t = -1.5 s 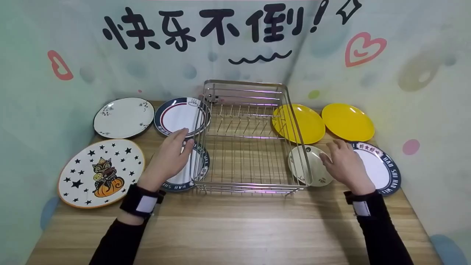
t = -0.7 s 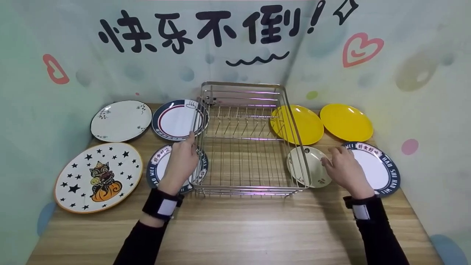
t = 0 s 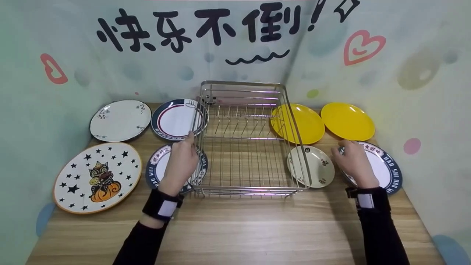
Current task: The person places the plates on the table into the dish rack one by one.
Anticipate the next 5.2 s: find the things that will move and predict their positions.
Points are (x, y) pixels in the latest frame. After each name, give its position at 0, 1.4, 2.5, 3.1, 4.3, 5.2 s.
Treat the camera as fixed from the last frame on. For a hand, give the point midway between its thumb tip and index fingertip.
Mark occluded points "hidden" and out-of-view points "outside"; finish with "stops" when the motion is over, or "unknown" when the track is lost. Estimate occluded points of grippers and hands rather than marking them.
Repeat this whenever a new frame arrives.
small cream patterned plate: (311, 167) (311, 167) (310, 167) (311, 167) (323, 157) (341, 125)
right hand: (334, 145) (323, 151) (321, 153) (323, 152) (342, 143) (364, 112)

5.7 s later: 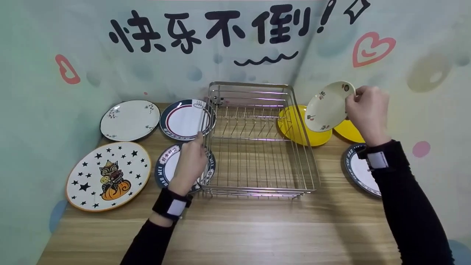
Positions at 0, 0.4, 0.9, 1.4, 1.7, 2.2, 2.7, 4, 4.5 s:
small cream patterned plate: (330, 107) (311, 102) (294, 103) (290, 106) (288, 111) (285, 115) stops
right hand: (348, 89) (323, 85) (307, 86) (298, 85) (297, 91) (294, 95) (292, 98) (303, 110) (323, 120)

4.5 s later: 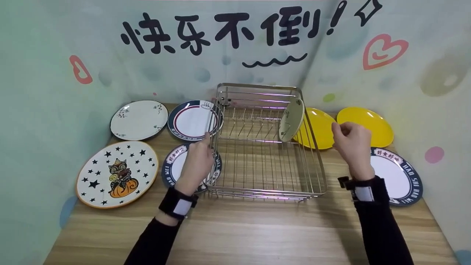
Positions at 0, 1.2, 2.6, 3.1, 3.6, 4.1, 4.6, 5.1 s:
white plate with lettered navy rim: (387, 176) (387, 176) (371, 174) (358, 172) (354, 172) stops
right hand: (332, 123) (345, 145) (339, 161) (330, 165) (330, 167) (329, 167) (340, 150) (383, 152)

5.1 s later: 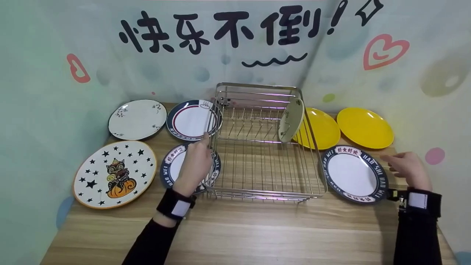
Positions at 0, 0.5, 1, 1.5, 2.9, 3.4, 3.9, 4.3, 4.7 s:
white plate with lettered navy rim: (354, 174) (354, 174) (354, 174) (354, 174) (357, 171) (363, 156) (368, 142) (372, 129) (370, 126)
right hand: (383, 153) (380, 161) (374, 163) (375, 164) (382, 164) (387, 152) unknown

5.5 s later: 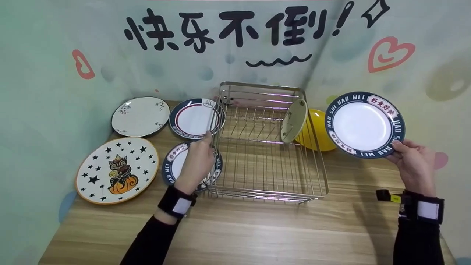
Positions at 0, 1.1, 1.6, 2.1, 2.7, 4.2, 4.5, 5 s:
white plate with lettered navy rim: (365, 125) (334, 94) (320, 90) (303, 93) (300, 98) (291, 114) stops
right hand: (390, 134) (367, 88) (342, 75) (319, 73) (313, 74) (302, 89) stops

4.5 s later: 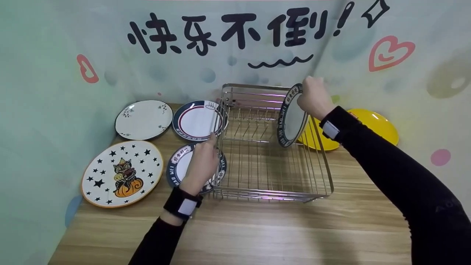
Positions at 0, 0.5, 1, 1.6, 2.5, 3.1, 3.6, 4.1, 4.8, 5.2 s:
white plate with lettered navy rim: (197, 168) (197, 168) (197, 168) (197, 168) (197, 168) (197, 168) (197, 168) (196, 169) (195, 167) (187, 160)
left hand: (211, 135) (212, 136) (212, 135) (212, 136) (208, 133) (172, 141) (176, 149) (176, 148) (169, 147) (156, 144)
right hand: (305, 91) (306, 88) (302, 88) (321, 121) (317, 149) stops

